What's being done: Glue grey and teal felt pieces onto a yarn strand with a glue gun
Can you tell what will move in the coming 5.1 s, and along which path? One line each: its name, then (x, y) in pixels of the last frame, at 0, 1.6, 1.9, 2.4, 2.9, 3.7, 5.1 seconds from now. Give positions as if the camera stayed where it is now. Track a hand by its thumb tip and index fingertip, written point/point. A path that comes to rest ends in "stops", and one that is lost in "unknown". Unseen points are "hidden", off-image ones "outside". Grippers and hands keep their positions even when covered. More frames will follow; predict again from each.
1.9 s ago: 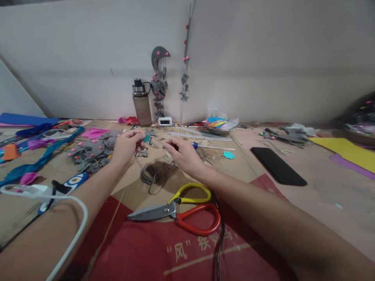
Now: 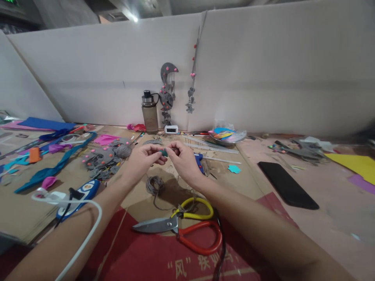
blue hot glue gun: (199, 160) (191, 156) (188, 142) (180, 147) (175, 150) (175, 151) (181, 147)
teal and grey felt star: (165, 152) (152, 145) (153, 146) (155, 147) (157, 148) (157, 148) (153, 147)
left hand: (165, 152)/(165, 150) (150, 143)/(149, 143) (152, 144)/(151, 146) (154, 145)/(152, 147) (155, 146)/(153, 147) (155, 147)/(154, 147) (153, 146)/(150, 147)
right hand: (167, 148)/(166, 151) (191, 162)/(194, 164) (186, 154)/(187, 148) (177, 157)/(177, 155) (174, 160)/(173, 154) (174, 160)/(173, 153) (179, 156)/(179, 153)

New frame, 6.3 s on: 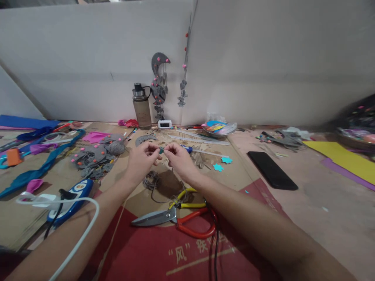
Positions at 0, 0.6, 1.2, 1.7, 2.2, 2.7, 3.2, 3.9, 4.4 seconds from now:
teal and grey felt star: (162, 150) (165, 151) (162, 152) (163, 151) (164, 152) (166, 154) (164, 157) (143, 140) (145, 141)
left hand: (163, 149)/(162, 149) (167, 150)/(166, 150) (164, 148)/(161, 149) (163, 149)/(161, 150) (164, 150)/(162, 151) (165, 149)/(166, 149) (164, 155)/(166, 156) (142, 139)/(139, 141) (142, 139)/(141, 142)
right hand: (165, 151)/(166, 152) (168, 149)/(168, 152) (166, 151)/(166, 155) (166, 150)/(169, 156) (165, 149)/(169, 154) (169, 149)/(169, 154) (167, 154)/(167, 155) (159, 167)/(158, 172) (182, 156)/(189, 155)

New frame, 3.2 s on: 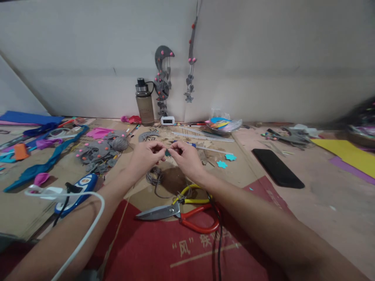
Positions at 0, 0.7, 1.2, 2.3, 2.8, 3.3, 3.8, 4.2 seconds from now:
blue hot glue gun: (194, 145) (194, 145) (184, 147) (177, 138) (174, 144) stops
teal and grey felt star: (167, 152) (146, 135) (148, 137) (154, 139) (155, 141) stops
left hand: (167, 150)/(168, 151) (144, 134)/(142, 136) (145, 135)/(143, 138) (151, 139)/(149, 142) (153, 140)/(151, 142) stops
right hand: (169, 150)/(170, 151) (162, 163)/(161, 168) (184, 153)/(191, 151) (175, 150)/(173, 144) (175, 154)/(172, 147) stops

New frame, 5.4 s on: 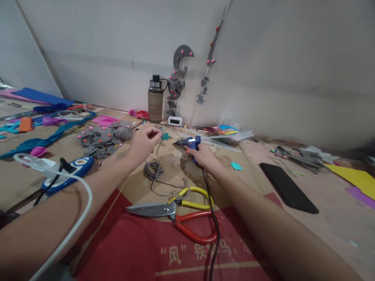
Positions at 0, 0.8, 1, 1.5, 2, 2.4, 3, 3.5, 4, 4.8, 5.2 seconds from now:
teal and grey felt star: (165, 137) (175, 142) (175, 144) (175, 143) (174, 141) (175, 143) (176, 145) stops
left hand: (162, 135)/(163, 135) (171, 139)/(172, 136) (173, 140)/(173, 136) (174, 141)/(173, 142) (173, 137)/(171, 139) (175, 139)/(173, 141) (177, 141)/(174, 143) (179, 141)/(177, 143) (179, 144)/(175, 147) (176, 143)/(173, 147) (179, 145)/(177, 146)

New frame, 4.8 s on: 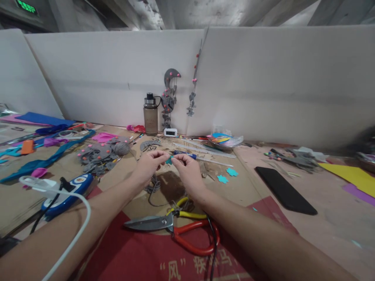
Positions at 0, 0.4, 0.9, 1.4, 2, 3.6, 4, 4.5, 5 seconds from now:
blue hot glue gun: (191, 157) (191, 157) (191, 157) (191, 157) (184, 157) (181, 148) (178, 150) (176, 152) (176, 152)
teal and grey felt star: (169, 159) (172, 159) (158, 148) (144, 143) (160, 148) (153, 145) (155, 146) stops
left hand: (171, 155)/(169, 158) (174, 157)/(172, 157) (158, 145)/(157, 147) (144, 140)/(141, 144) (160, 145)/(158, 147) (153, 143)/(151, 145) (155, 143)/(152, 146) stops
right hand: (172, 158)/(172, 160) (175, 156)/(175, 159) (170, 158)/(171, 162) (195, 143)/(189, 153) (184, 164)/(189, 160) (178, 159)/(177, 155) (176, 161)/(174, 158) (175, 163)/(173, 159) (175, 164)/(173, 159)

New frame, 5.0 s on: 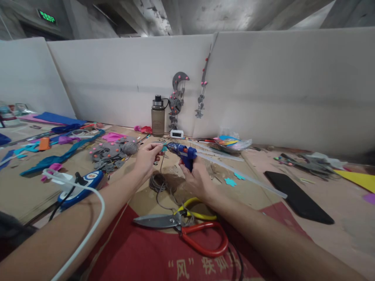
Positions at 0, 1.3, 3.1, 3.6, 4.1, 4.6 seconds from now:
blue hot glue gun: (184, 152) (186, 152) (191, 150) (190, 157) hidden hidden
teal and grey felt star: (165, 148) (166, 147) (164, 148) (174, 151) (177, 153) (178, 158)
left hand: (165, 144)/(161, 146) (165, 144)/(162, 146) (165, 144)/(162, 146) (174, 148)/(170, 150) (176, 150)/(175, 152) (180, 153)/(178, 155)
right hand: (183, 164)/(181, 159) (184, 162)/(182, 156) (185, 160)/(186, 155) (192, 157)/(198, 158) (179, 154)/(183, 153) (182, 154)/(180, 157)

